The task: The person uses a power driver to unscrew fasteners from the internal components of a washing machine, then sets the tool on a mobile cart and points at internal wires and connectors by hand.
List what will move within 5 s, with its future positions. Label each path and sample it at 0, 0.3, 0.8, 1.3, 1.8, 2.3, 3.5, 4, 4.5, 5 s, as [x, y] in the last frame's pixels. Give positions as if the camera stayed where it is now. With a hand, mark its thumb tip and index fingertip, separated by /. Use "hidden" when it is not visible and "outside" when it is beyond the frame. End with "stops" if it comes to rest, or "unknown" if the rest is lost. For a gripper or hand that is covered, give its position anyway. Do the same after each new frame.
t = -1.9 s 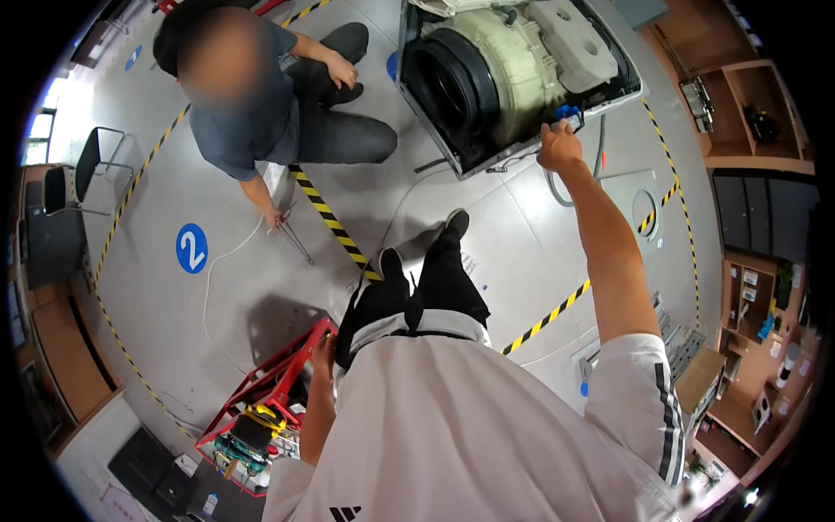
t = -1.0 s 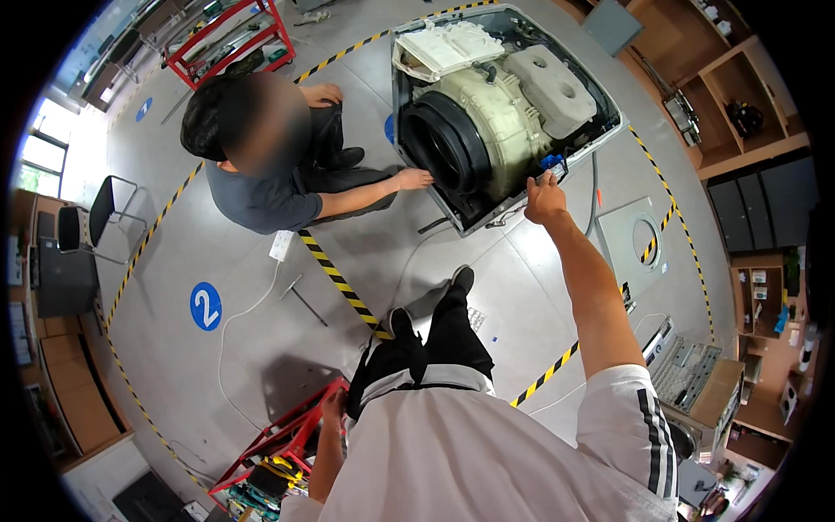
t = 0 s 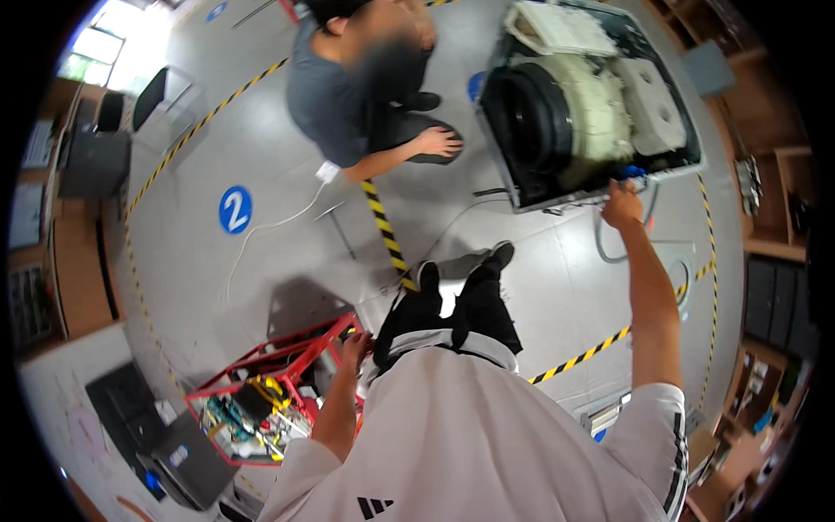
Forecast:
left hand: [367, 332]/[370, 335] [369, 336]/[374, 338] [368, 332]/[372, 335] [366, 330]/[370, 334] [358, 327]/[361, 332] [337, 320]/[339, 323] [345, 323]/[348, 328] [350, 325]/[350, 325] [361, 248]/[360, 255] [407, 162]/[403, 171]
right hand: [613, 204]/[614, 178] [610, 204]/[606, 188] [607, 203]/[610, 197] [609, 204]/[610, 197] [607, 206]/[612, 197] [602, 199]/[608, 187] [601, 201]/[607, 191] stops

